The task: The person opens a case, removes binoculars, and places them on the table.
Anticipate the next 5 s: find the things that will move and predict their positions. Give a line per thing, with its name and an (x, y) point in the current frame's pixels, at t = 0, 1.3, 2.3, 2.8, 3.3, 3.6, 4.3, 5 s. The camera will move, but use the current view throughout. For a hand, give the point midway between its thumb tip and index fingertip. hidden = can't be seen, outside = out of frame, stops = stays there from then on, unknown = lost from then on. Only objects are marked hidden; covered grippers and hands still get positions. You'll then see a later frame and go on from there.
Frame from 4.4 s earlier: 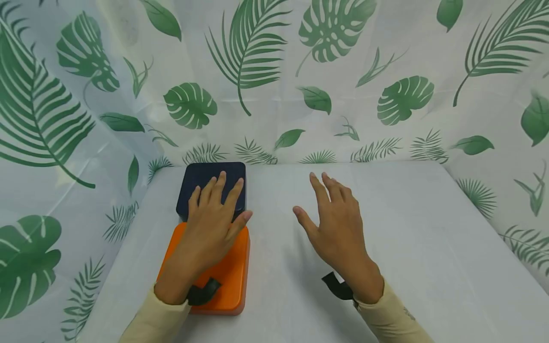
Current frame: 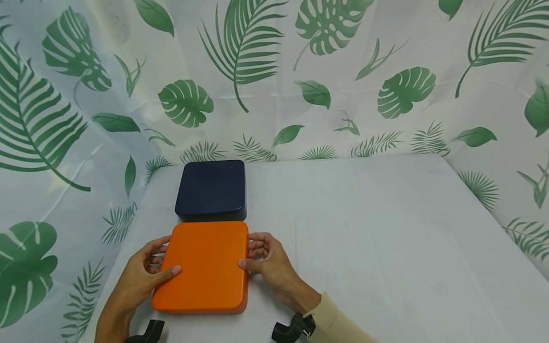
orange square lid: (202, 265) (201, 264) (227, 258) (268, 255) (298, 257) (312, 258) (320, 263) (316, 265)
left hand: (188, 248) (181, 248) (203, 245) (244, 242) (274, 244) (287, 245) (296, 248) (293, 251)
right hand: (252, 248) (251, 247) (279, 241) (318, 240) (348, 241) (360, 242) (363, 249) (359, 252)

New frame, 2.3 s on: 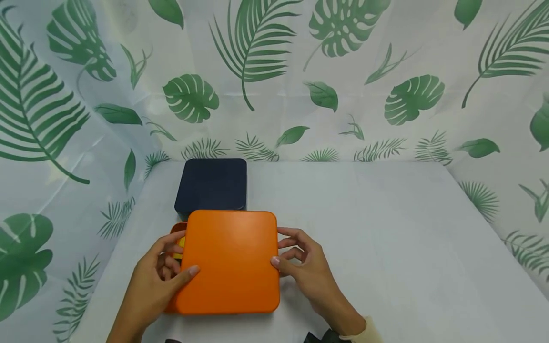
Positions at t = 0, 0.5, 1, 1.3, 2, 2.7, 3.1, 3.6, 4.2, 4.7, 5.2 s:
orange square lid: (230, 260) (272, 259) (303, 262) (317, 263) (323, 268) (318, 269) stops
left hand: (204, 245) (248, 243) (277, 246) (290, 248) (299, 252) (295, 254) (295, 254) (308, 254) (285, 249) (251, 241) (219, 241)
right hand: (282, 243) (322, 244) (352, 247) (364, 248) (366, 255) (360, 257) (360, 258) (355, 247) (312, 244) (279, 244) (254, 245)

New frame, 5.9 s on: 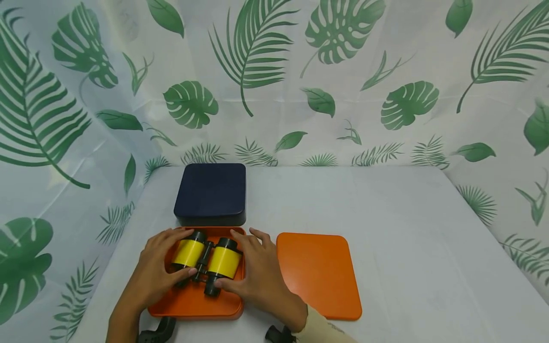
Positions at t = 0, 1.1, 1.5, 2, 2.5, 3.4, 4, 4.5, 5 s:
yellow and black binoculars: (205, 259) (205, 265) (204, 264) (203, 263) (202, 264) (215, 262) (239, 264) (243, 266) (244, 263)
left hand: (206, 250) (201, 259) (197, 259) (193, 263) (191, 263) (200, 260) (224, 262) (234, 265) (228, 262)
right hand: (233, 254) (231, 258) (232, 259) (236, 256) (235, 256) (249, 252) (272, 256) (275, 258) (277, 259)

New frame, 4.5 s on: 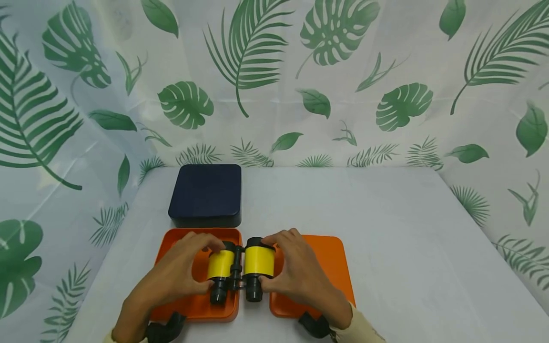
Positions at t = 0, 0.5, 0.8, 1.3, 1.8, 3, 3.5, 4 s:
yellow and black binoculars: (238, 268) (238, 265) (239, 266) (239, 265) (260, 262) (330, 271) (346, 276) (363, 277)
left hand: (228, 266) (222, 264) (224, 262) (222, 263) (241, 259) (313, 266) (329, 269) (347, 268)
right hand: (270, 259) (272, 260) (274, 259) (275, 260) (297, 257) (361, 266) (377, 271) (395, 274)

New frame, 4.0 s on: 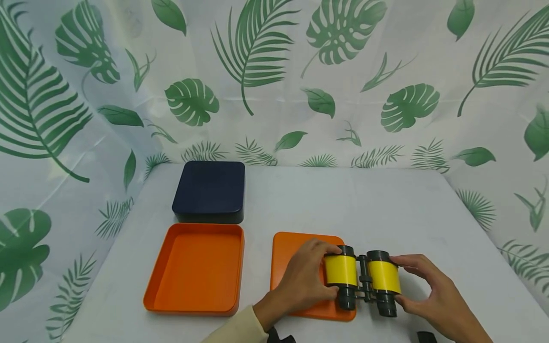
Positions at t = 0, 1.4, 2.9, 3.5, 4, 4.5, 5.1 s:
yellow and black binoculars: (365, 277) (400, 278) stops
left hand: (349, 268) (383, 269) (354, 236) (307, 218) (280, 209) (251, 192) (226, 185)
right hand: (397, 276) (433, 278) (382, 222) (338, 213) (302, 213) (278, 197) (258, 193)

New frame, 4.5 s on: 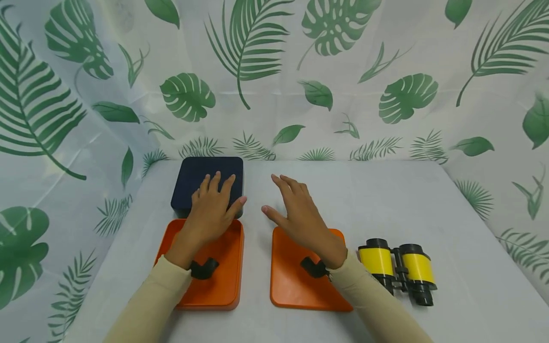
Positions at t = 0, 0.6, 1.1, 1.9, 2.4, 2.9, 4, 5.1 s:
navy blue square lid: (208, 183) (208, 183) (210, 182) (209, 183) (209, 182) (208, 180) (225, 177) (264, 179)
left hand: (249, 187) (224, 181) (208, 177) (193, 178) (194, 180) (194, 177) (209, 173) (247, 174)
right hand: (276, 192) (256, 188) (251, 182) (247, 181) (247, 179) (247, 177) (266, 175) (303, 178)

